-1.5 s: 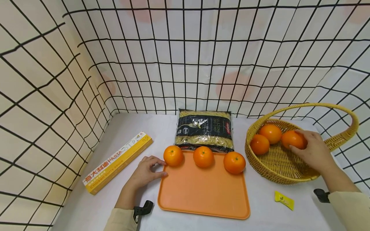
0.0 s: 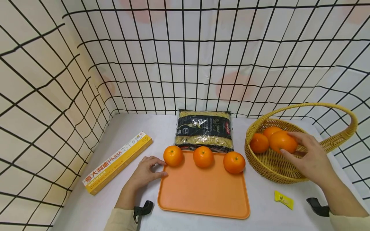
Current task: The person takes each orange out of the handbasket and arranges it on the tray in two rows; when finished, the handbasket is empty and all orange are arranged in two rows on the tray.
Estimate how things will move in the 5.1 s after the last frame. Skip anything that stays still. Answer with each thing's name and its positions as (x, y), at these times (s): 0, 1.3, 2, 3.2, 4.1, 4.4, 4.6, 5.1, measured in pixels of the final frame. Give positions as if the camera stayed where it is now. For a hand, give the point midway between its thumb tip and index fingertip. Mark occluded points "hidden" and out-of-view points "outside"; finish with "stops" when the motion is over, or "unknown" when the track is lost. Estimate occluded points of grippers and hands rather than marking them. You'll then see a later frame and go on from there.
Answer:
orange: (283, 142) (237, 163) (213, 178) (173, 196) (167, 197) stops
right hand: (286, 142) (242, 163) (217, 177) (175, 189) (169, 195) stops

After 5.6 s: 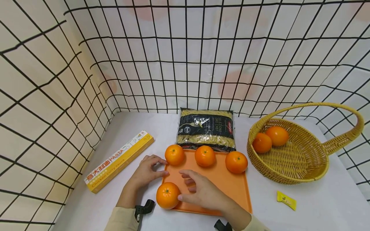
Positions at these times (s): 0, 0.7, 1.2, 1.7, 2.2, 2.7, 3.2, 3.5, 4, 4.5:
right hand: (182, 182) (221, 164) (251, 153) (267, 146) (267, 142) (264, 140) (264, 136) (264, 136) (265, 136) (269, 137)

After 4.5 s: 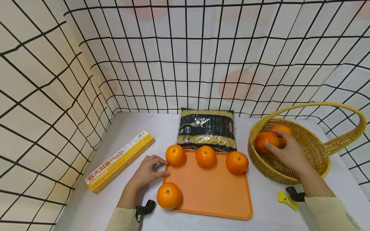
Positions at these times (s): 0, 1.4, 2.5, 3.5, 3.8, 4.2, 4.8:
orange: (267, 142) (255, 155) (216, 177) (207, 188) (207, 189) (208, 194) (206, 198)
right hand: (270, 137) (258, 153) (218, 175) (209, 187) (208, 185) (210, 190) (209, 195)

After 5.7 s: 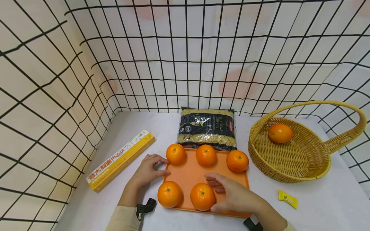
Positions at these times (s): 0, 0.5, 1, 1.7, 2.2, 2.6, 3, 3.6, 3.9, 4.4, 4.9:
right hand: (210, 190) (233, 166) (262, 147) (284, 132) (289, 133) (285, 131) (282, 129) (280, 130) (279, 130) (280, 130) (286, 130)

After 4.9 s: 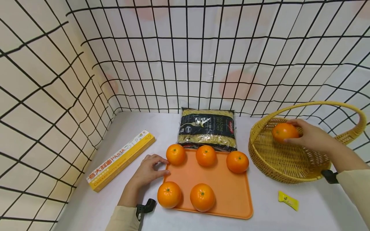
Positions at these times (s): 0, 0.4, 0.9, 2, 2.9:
orange: (285, 133) (286, 138) (282, 154) (242, 202) (244, 203)
right hand: (287, 131) (287, 136) (283, 153) (246, 198) (246, 199)

